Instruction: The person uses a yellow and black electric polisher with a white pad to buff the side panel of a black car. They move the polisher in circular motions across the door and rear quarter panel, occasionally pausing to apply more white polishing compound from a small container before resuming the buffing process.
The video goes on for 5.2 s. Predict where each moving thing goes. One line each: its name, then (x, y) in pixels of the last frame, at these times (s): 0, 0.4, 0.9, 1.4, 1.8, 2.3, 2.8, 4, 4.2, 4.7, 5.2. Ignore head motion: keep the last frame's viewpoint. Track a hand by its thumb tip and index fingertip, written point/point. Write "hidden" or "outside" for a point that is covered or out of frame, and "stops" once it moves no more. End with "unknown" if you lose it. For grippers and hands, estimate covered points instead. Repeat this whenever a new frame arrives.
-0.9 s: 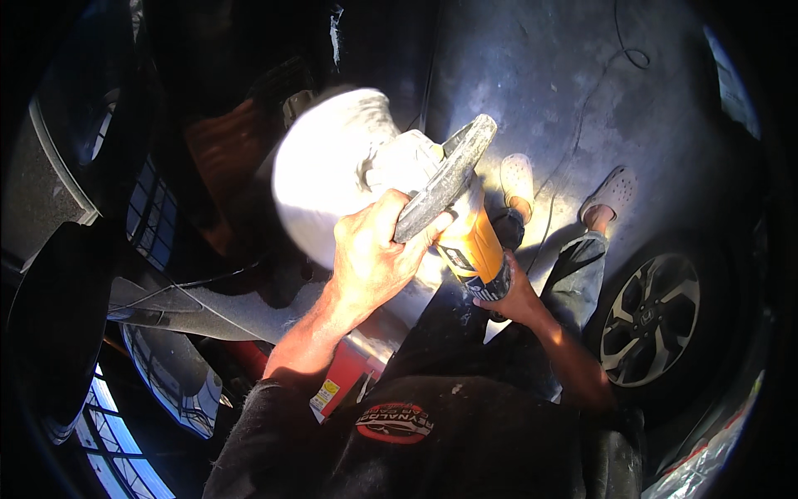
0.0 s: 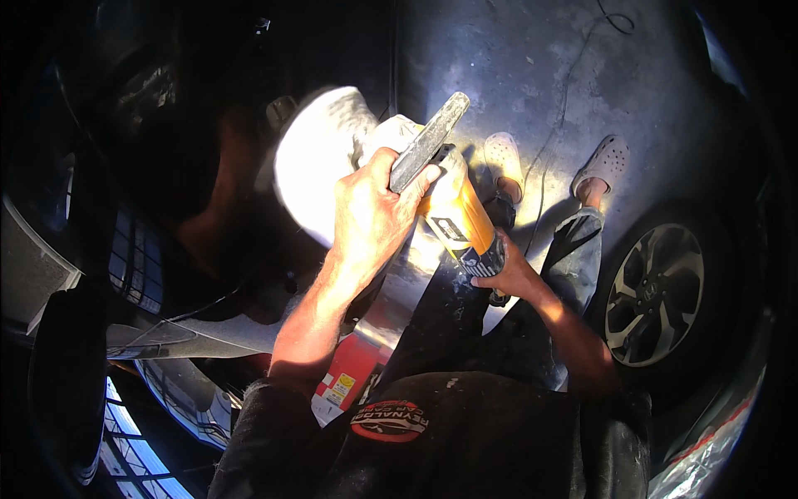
yellow and black electric polisher with white pad: (441, 190) (449, 90) (438, 208) (462, 32) (443, 165) (467, 72) outside (453, 49) (454, 84) (460, 45) outside
left hand: (434, 172)/(405, 164) (437, 21)/outside (444, 178)/(425, 163) outside (447, 117)/(422, 115) (467, 20)/(438, 18) unknown
right hand: (473, 283)/(486, 230) (479, 211)/(498, 159) (465, 302)/(467, 262) (483, 162)/(488, 121) (474, 262)/(472, 228) (510, 184)/(499, 152) (507, 41)/(500, 22) (487, 170)/(484, 145) (493, 202)/(490, 170) (496, 161)/(495, 134) (512, 84)/(503, 61)

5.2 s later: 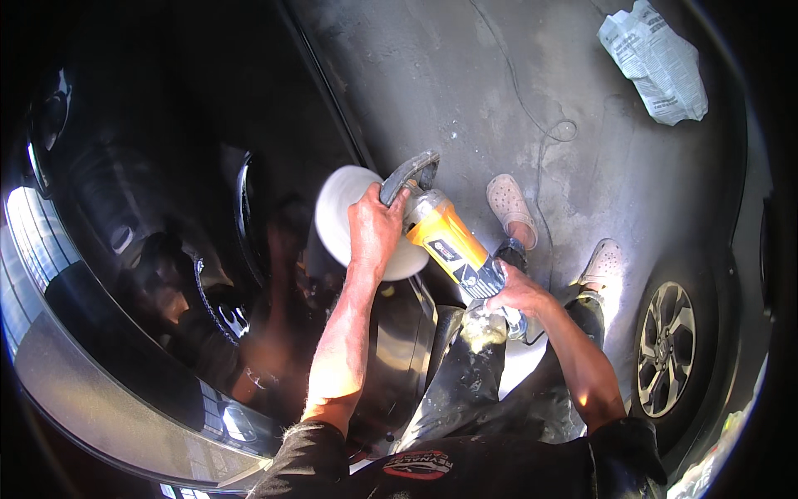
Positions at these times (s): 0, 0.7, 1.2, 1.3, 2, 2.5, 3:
yellow and black electric polisher with white pad: (430, 225) (411, 117) (368, 26) (359, 11) (368, 33) (434, 227) (404, 171)
left hand: (406, 192)/(390, 197) (381, 59)/(358, 68) outside/(320, 2) outside outside/(322, 9) (394, 173)/(376, 180) (342, 100)/(319, 106)
right hand: (486, 310)/(484, 271) (488, 222)/(473, 190) (455, 108)/(443, 96) (444, 85)/(436, 77) (451, 112)/(441, 99) (512, 319)/(498, 276) (506, 297)/(486, 237)

